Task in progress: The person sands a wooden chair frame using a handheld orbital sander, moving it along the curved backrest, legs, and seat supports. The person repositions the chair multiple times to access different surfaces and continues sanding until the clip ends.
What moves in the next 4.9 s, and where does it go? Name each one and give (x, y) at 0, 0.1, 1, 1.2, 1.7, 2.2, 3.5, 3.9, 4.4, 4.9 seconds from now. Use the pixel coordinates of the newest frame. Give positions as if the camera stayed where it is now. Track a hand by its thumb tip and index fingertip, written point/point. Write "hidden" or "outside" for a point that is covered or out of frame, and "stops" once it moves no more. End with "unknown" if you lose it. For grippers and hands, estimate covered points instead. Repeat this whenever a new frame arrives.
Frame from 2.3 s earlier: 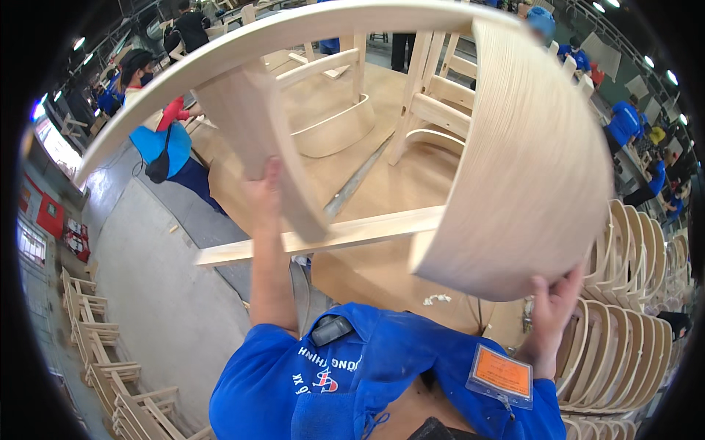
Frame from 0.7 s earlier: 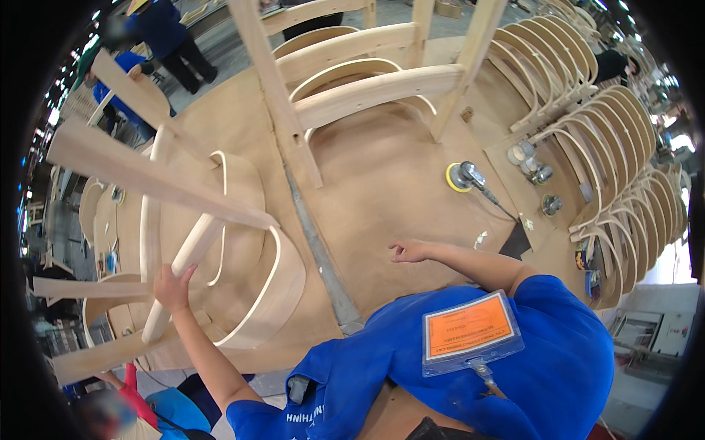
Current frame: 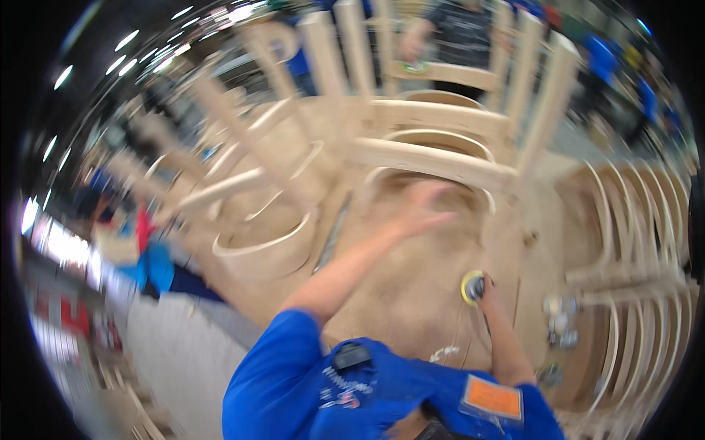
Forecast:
wooden chair back frame with curved backrest: (435, 162) (435, 162) (412, 217) (382, 230) (329, 265) (330, 275) (314, 302) (320, 289) (314, 294) (322, 282)
gray orbital sander with yellow pad: (475, 288) (473, 300) (500, 333) (504, 314) (460, 310) (398, 316) (362, 354) (369, 345) (397, 320) (387, 335)
left hand: (445, 216)/(440, 185) (514, 191)/(497, 146) (515, 255)/(503, 212) (430, 314)/(427, 278) (236, 359)/(278, 330) (235, 367)/(269, 329) (244, 365)/(272, 337) (256, 357)/(280, 328) (231, 377)/(256, 362) (248, 383)/(260, 368)
right hand: (477, 300)/(486, 275) (477, 309)/(485, 283) (503, 339)/(511, 314) (508, 321)/(514, 295) (470, 310)/(464, 282) (409, 315)/(389, 298) (364, 355)/(353, 336) (370, 347)/(360, 329) (403, 318)/(391, 299) (395, 332)/(382, 317)

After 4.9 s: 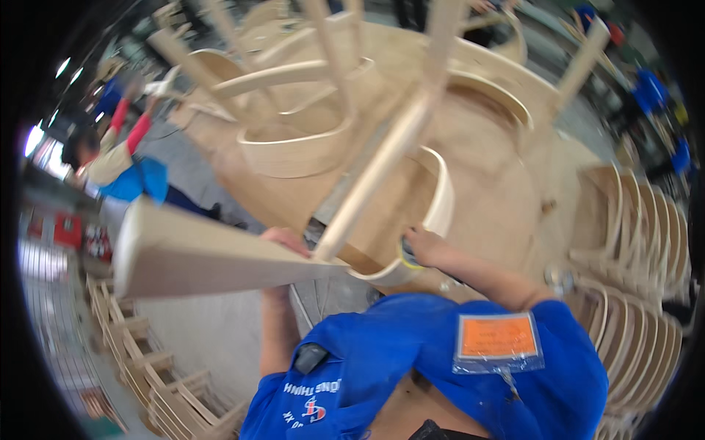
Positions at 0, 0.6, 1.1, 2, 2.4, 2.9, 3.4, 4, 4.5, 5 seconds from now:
wooden chair back frame with curved backrest: (377, 170) (387, 162) (388, 167) (336, 173) (340, 168) (377, 164) (402, 164) (403, 153) (356, 176) (357, 161)
gray orbital sander with yellow pad: (411, 251) (438, 163) (434, 204) (501, 248) (508, 239) (508, 239) (508, 239) hidden hidden hidden
left hand: (285, 261)/(294, 250) (279, 258)/(281, 257) (266, 261)/(275, 257) (203, 258)/(227, 253) (161, 208)/(221, 208) (221, 148)/(225, 136) (182, 269)/(225, 258) (219, 240)/(225, 250) (217, 243)/(232, 235) (263, 244)/(284, 222)
right hand: (418, 249)/(408, 232) (441, 165)/(433, 147) (437, 205)/(432, 183) (501, 256)/(513, 236) (476, 225)/(489, 215) (471, 195)/(466, 202) (515, 206)/(502, 206) (545, 218)/(531, 214) (524, 281)/(530, 268) (539, 244)/(545, 233)

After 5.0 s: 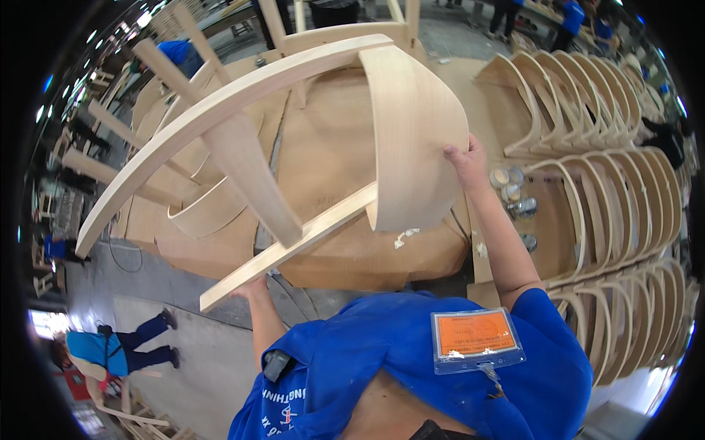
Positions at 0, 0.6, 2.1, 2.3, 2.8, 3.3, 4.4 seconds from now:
wooden chair back frame with curved backrest: (251, 176) (268, 177) (268, 200) (271, 191) (270, 191) stops
gray orbital sander with yellow pad: hidden hidden (435, 159) (396, 156) (406, 136) (395, 204) (414, 173)
left hand: (225, 293)/(234, 266) (239, 153)/(236, 146) (320, 92)/(298, 97) (326, 94)/(305, 95) (338, 102)/(316, 99) (341, 101)/(320, 96) (341, 116)/(327, 102)
right hand: (441, 148)/(444, 136) (413, 137)/(416, 129) (457, 190)/(431, 142) (413, 184)/(379, 136) (410, 148)/(384, 94) (401, 237)/(367, 196) (392, 228)/(375, 191)

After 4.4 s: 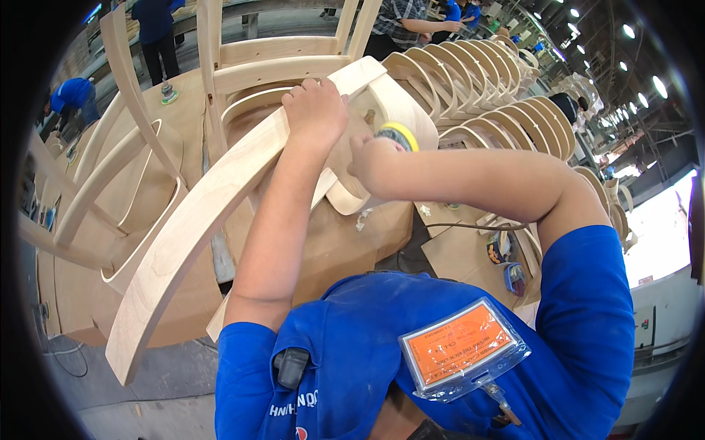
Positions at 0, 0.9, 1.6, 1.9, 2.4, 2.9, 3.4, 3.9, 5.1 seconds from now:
wooden chair back frame with curved backrest: (262, 192) (256, 197) (249, 197) (254, 194) (255, 197) (257, 194) (271, 204) (298, 212) (336, 166)
gray orbital sander with yellow pad: (395, 142) (419, 173) (371, 157) (383, 142) (378, 88) (389, 180) (431, 193) hidden (370, 172)
left hand: (342, 99)/(322, 90) (282, 77)/(255, 65) (268, 87)/(239, 73) (275, 85)/(246, 70) (277, 85)/(249, 78) (264, 96)/(244, 74) (284, 118)/(273, 97) (307, 129)/(299, 100) (294, 117)/(303, 79)
right hand: (398, 185)/(365, 164) (426, 195)/(419, 165) (371, 177)/(363, 160) (384, 167)/(380, 146) (380, 104)/(371, 70) (395, 198)/(390, 178) (436, 194)/(429, 173) (368, 175)/(366, 153) (376, 222)/(364, 218)

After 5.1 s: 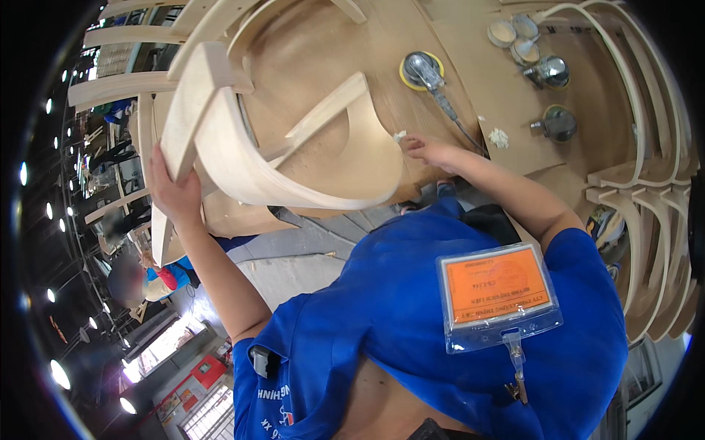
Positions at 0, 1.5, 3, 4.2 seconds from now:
wooden chair back frame with curved backrest: (270, 154) (206, 222) (169, 299) (157, 283)
left hand: (184, 167)/(160, 141) (149, 186)/(118, 185) (155, 350)/(141, 314) (203, 370)/(181, 359)
right hand: (407, 156)/(401, 143) (421, 80)/(415, 82) (179, 276)/(165, 211) (160, 149)/(171, 118)

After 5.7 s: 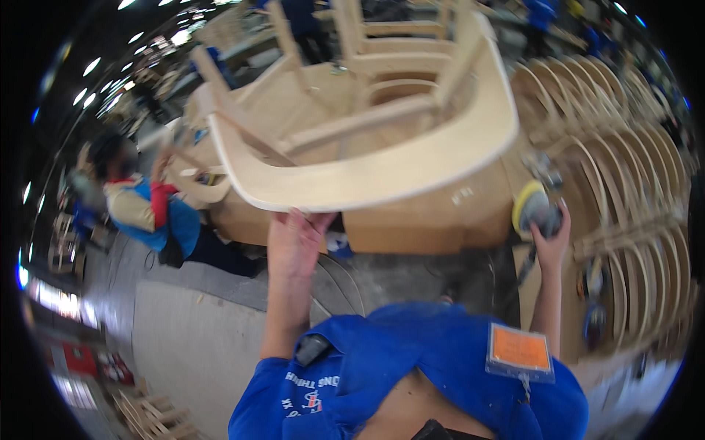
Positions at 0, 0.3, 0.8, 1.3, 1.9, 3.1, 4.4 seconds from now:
wooden chair back frame with curved backrest: (358, 124) (372, 142) (375, 153) (371, 150) (361, 154) (370, 143) (378, 129)
gray orbital sander with yellow pad: (536, 213) (511, 252) (474, 265) (500, 234) (503, 225) (331, 223) (555, 153)
left hand: (290, 208)/(292, 182) (273, 212)/(302, 191) (300, 224)/(312, 208) (295, 212)/(310, 200) (242, 221)/(299, 186) (239, 214)/(287, 183) (265, 236)/(272, 227)
right hand: (533, 225)/(559, 203) (502, 268)/(522, 235) (465, 271)/(479, 243) (491, 239)/(523, 202) (501, 228)/(532, 194) (331, 267)/(289, 253) (549, 176)/(563, 127)

